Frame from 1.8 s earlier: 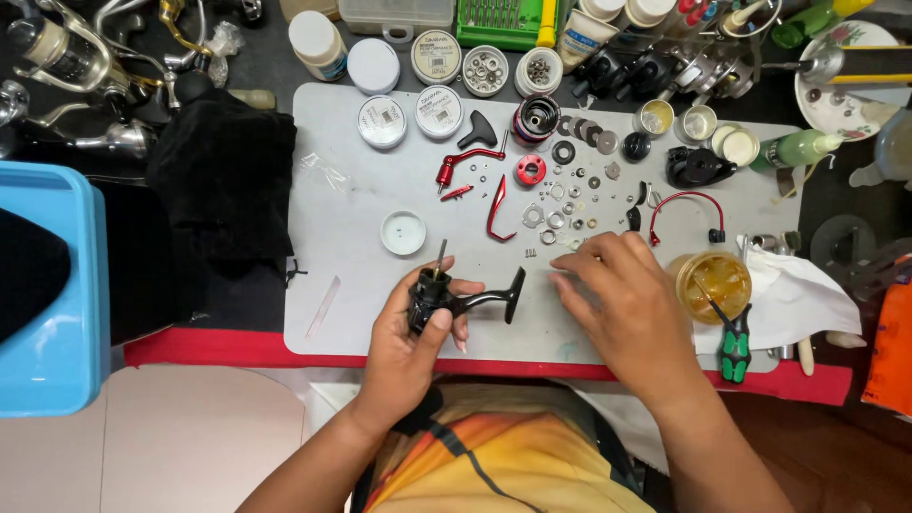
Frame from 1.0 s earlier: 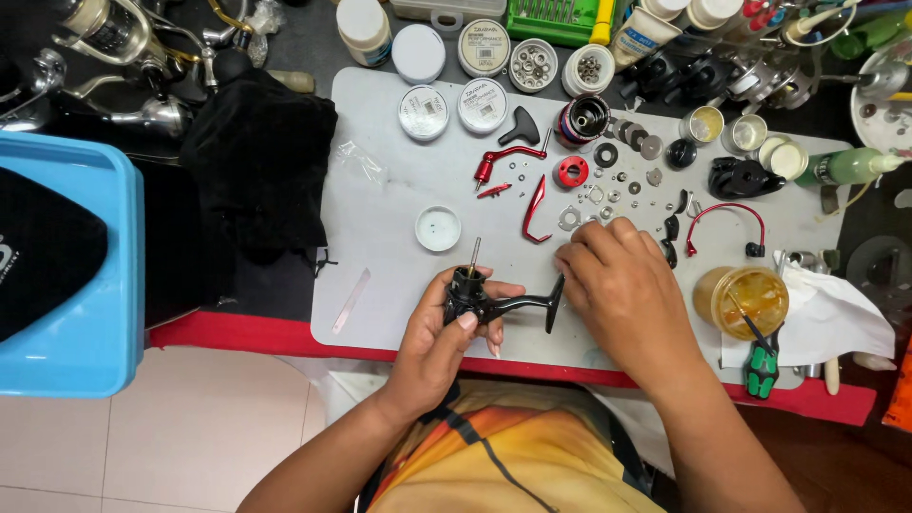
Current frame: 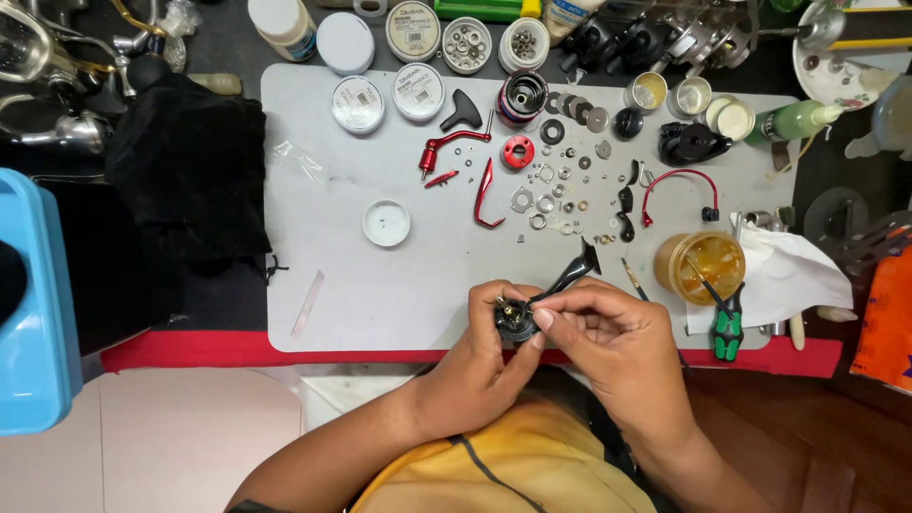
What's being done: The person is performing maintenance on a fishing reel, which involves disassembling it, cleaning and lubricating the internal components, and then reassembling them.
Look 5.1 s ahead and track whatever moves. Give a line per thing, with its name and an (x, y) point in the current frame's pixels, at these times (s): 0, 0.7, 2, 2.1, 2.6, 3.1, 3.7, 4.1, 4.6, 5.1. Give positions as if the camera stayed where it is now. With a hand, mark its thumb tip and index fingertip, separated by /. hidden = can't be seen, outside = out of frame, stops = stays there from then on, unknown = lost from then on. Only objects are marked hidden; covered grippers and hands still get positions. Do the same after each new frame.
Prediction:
black fishing reel body: (519, 316) (511, 329) (454, 282) (455, 283) (486, 300) (490, 303) (459, 284) (450, 269) (459, 274) (493, 282)
tiny screw: (523, 238) (523, 238) (518, 251) (518, 252) (507, 289) (510, 290) hidden hidden hidden hidden
tiny screw: (519, 238) (519, 238) (519, 238) (519, 238) (519, 238) (519, 238) (519, 238) (522, 257) (527, 284) (532, 315)
left hand: (536, 337)/(524, 301) (522, 345)/(509, 313) (457, 294)/(447, 268) (460, 293)/(451, 268) (502, 315)/(486, 289) (509, 319)/(489, 288) (470, 297)/(459, 272) (452, 280)/(467, 232) (457, 282)/(480, 237) (500, 297)/(503, 242)
right hand: (539, 317)/(538, 306) (527, 323)/(544, 327) (521, 250)/(521, 250) (524, 257)/(519, 256) (516, 297)/(516, 291) (519, 297)/(520, 290) (555, 268)/(555, 252) (529, 265)/(519, 244) (542, 277)/(531, 261) (542, 320)/(539, 317)

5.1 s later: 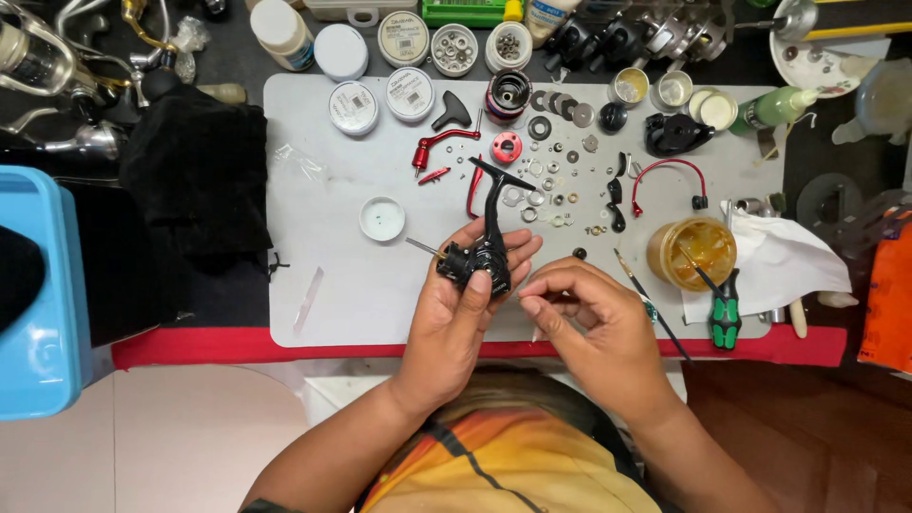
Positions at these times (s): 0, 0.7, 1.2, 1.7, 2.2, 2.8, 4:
black fishing reel body: (477, 264) (546, 257) (560, 290) (535, 291) (495, 287) (484, 283) (488, 292)
green and black screwdriver: (725, 312) (725, 312) (725, 312) (725, 312) (744, 304) (669, 337) (600, 328)
tiny screw: (517, 296) (571, 278) (579, 307) hidden hidden hidden hidden
left hand: (482, 276)/(487, 227) (561, 272)/(544, 223) (574, 308)/(556, 258) (541, 302)/(533, 257) (508, 297)/(485, 236) (506, 288)/(492, 246) (508, 299)/(496, 253)
right hand: (528, 302)/(525, 299) (578, 286)/(581, 281) (584, 313)/(594, 312) (714, 329)/(719, 318) (747, 311)/(757, 283) (652, 333)/(674, 301) (587, 340)/(596, 298)

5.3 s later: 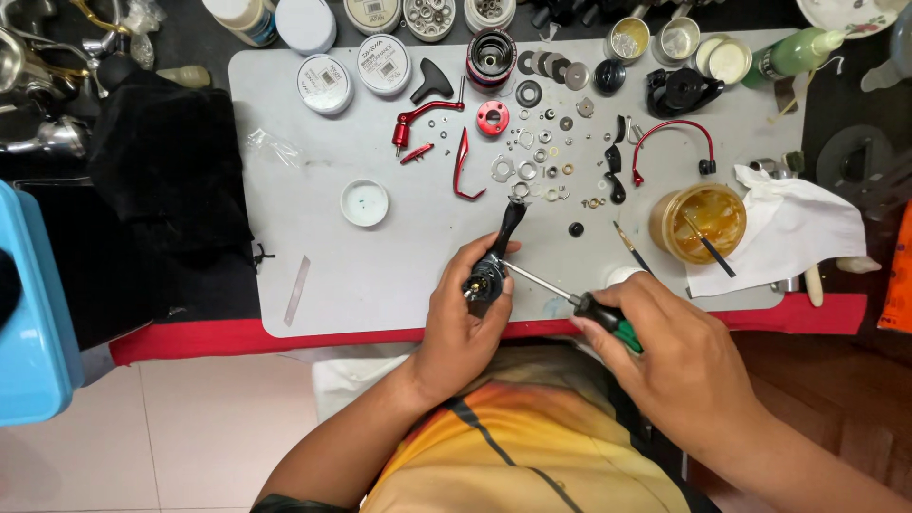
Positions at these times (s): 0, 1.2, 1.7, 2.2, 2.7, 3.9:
black fishing reel body: (486, 279) (489, 281) (490, 284) (490, 288) (467, 262) (472, 262)
left hand: (507, 279)/(497, 237) (512, 283)/(505, 238) (510, 285)/(506, 241) (511, 289)/(507, 244) (461, 268)/(471, 210) (467, 270)/(480, 219)
right hand: (579, 327)/(601, 306) (590, 317)/(572, 294) (578, 336)/(594, 314) (577, 337)/(586, 319) (591, 346)/(590, 315) (588, 340)/(582, 310)

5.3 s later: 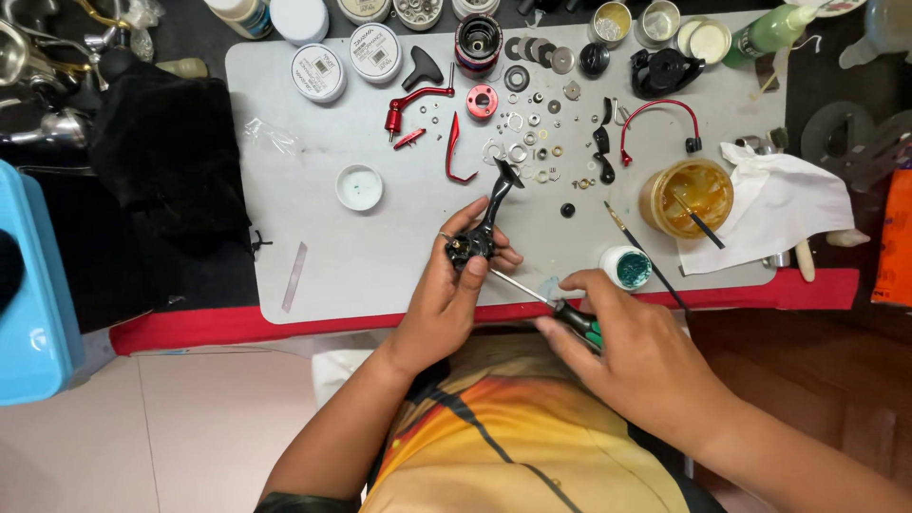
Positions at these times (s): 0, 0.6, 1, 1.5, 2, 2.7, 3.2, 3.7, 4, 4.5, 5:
black fishing reel body: (473, 245) (479, 257) (484, 265) (479, 261) (479, 260) (487, 267) (478, 265) (474, 273) stops
green and black screwdriver: (577, 322) (572, 335) (567, 346) (562, 340) (565, 357) (560, 361) (572, 379) (596, 402) (580, 395) (578, 387) (587, 377)
left hand: (481, 258)/(481, 203) (485, 269)/(495, 217) (491, 278)/(500, 226) (489, 273)/(497, 227) (488, 271)/(499, 229) (495, 278)/(506, 238) (486, 274)/(497, 232) (503, 282)/(500, 258) stops
right hand: (544, 332)/(569, 288) (557, 340)/(560, 317) (550, 350)/(554, 330) (569, 326)/(549, 340) (561, 335)/(550, 336) (554, 367)/(555, 351) (560, 384)/(566, 361) (575, 399)/(577, 386) (565, 394)/(560, 384) (570, 388)/(557, 384) (582, 383)/(559, 385)

